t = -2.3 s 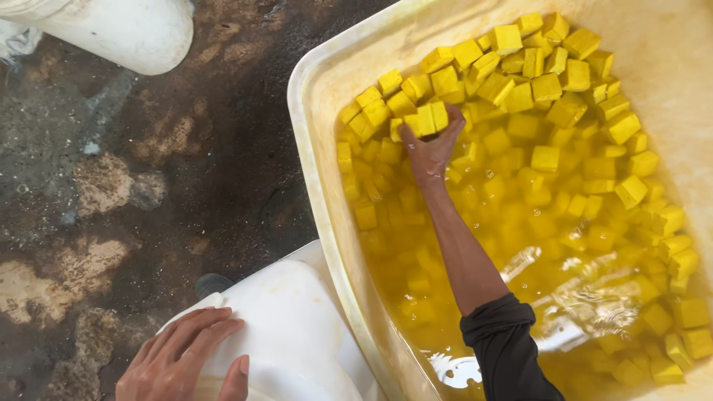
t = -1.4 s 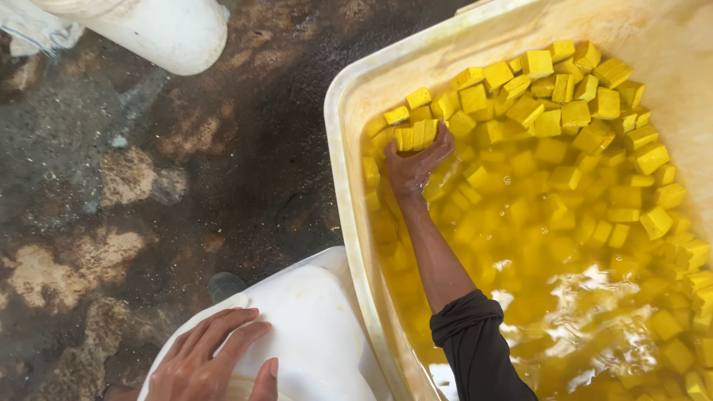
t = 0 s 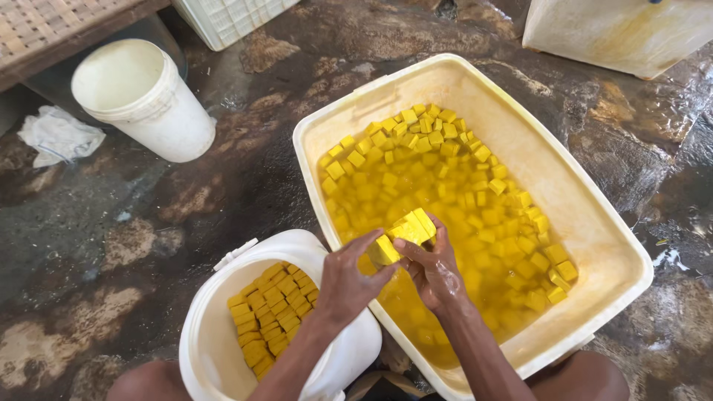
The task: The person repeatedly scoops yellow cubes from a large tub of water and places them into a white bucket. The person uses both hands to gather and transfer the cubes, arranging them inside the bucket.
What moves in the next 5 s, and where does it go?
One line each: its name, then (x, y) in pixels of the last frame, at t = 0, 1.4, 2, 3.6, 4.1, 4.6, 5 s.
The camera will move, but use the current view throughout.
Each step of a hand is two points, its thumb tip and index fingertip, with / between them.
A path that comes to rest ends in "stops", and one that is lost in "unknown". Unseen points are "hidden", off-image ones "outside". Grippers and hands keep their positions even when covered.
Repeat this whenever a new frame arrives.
left hand: (394, 267)/(379, 229) (139, 292)/(130, 300) (158, 333)/(148, 341) unknown
right hand: (401, 242)/(418, 216) outside/(274, 396) outside (290, 384)/(285, 374) (284, 398)/(283, 393) (263, 384)/(264, 381) (465, 295)/(451, 280)

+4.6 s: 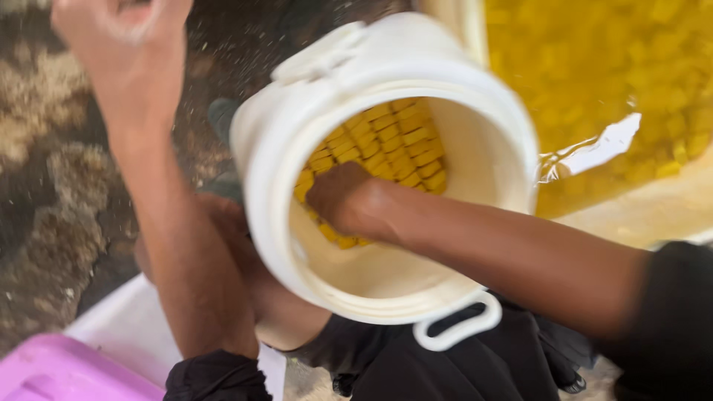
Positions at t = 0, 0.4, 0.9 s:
left hand: outside (219, 60)/(228, 41) (328, 43)/(277, 46)
right hand: (334, 212)/(330, 206) (598, 143)/(587, 120) (469, 168)/(479, 158)

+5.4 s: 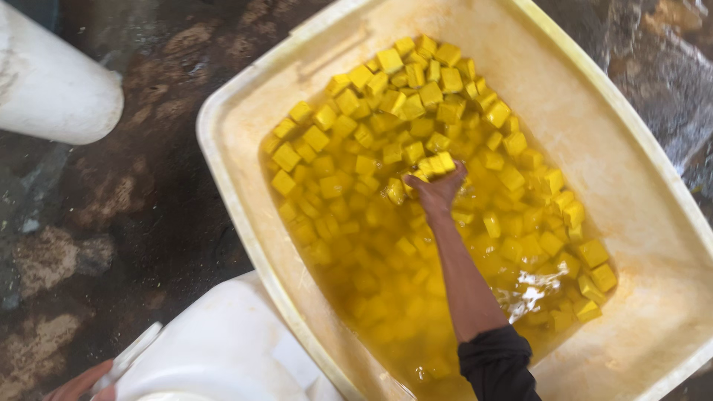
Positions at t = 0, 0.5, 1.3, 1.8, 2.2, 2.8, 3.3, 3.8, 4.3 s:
bunch of yellow cubes: (430, 169) (412, 245) outside outside outside outside outside hidden hidden
left hand: (123, 374)/(108, 363) (191, 390)/(143, 359) outside outside outside outside outside outside outside
right hand: (408, 174)/(452, 157) (394, 276)/(437, 212) outside outside outside outside outside outside/(222, 367) outside/(224, 386)

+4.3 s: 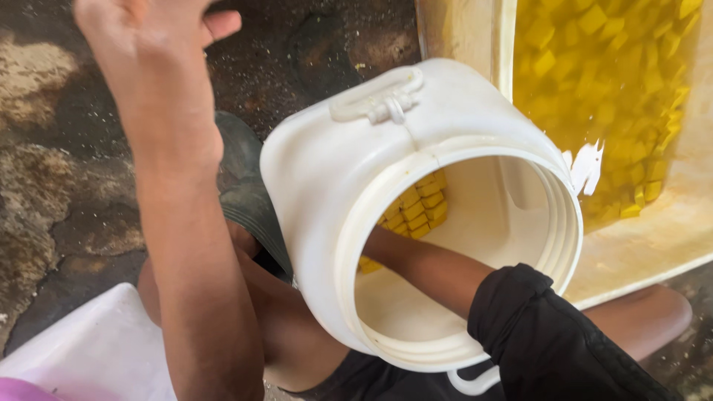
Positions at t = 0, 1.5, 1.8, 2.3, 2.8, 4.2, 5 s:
left hand: outside (425, 61)/(365, 62) (378, 74)/(332, 82) (386, 87)/(341, 98) (412, 91)/(368, 103) (419, 95)/(378, 97) (447, 87)/(407, 90)
right hand: (317, 222)/(309, 182) (527, 68)/(540, 43) (512, 65)/(533, 41) (497, 64)/(502, 29) (462, 10)/outside (440, 9)/outside (439, 6)/outside

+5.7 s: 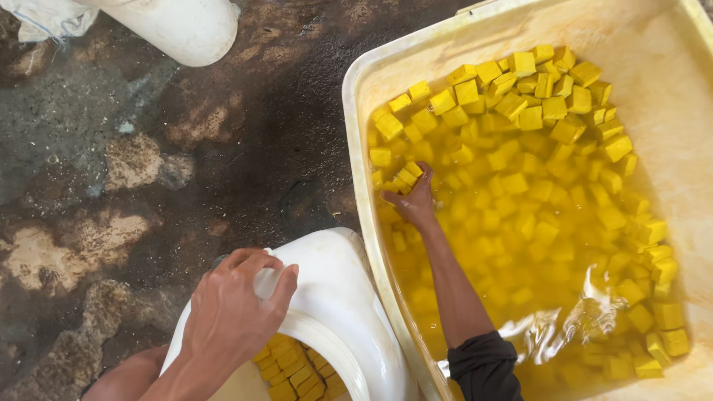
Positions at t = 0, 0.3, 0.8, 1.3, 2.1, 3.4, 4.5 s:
bunch of yellow cubes: (404, 179) (425, 191) (485, 365) outside outside hidden hidden
left hand: (292, 272)/(277, 267) (292, 265)/(274, 258) (405, 339)/(481, 342) (413, 394)/(461, 375) outside (109, 227)/(129, 211) (94, 237)/(122, 231)
right hand: (385, 193)/(418, 165) (414, 196)/(435, 168) (445, 398)/(523, 330) outside outside (260, 334)/(258, 290) (266, 312)/(265, 289)

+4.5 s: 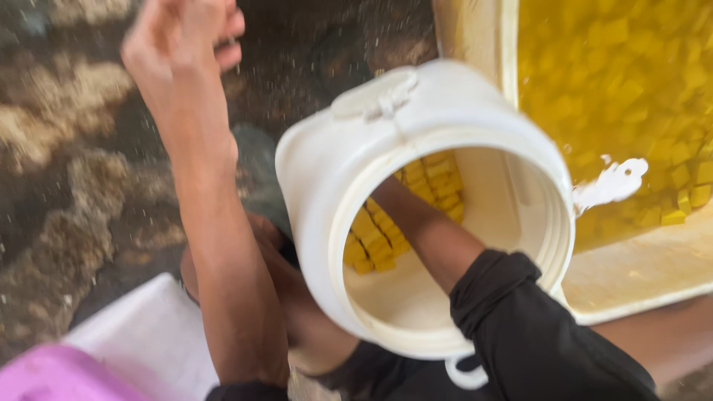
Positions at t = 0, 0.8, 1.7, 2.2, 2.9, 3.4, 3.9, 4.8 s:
bunch of yellow cubes: hidden hidden hidden (480, 53) (487, 72) (476, 87) (467, 104) (467, 95)
left hand: outside (197, 10)/outside (395, 78)/(348, 77) (384, 94)/(342, 97) (407, 85)/(366, 91) (402, 87)/(362, 93) stops
right hand: (329, 166)/(326, 141) (393, 232)/(390, 225) (467, 104)/(472, 76) (472, 69)/(488, 45) (478, 78)/(492, 61) (468, 90)/(474, 80) (458, 100)/(473, 99) (460, 92)/(475, 82)

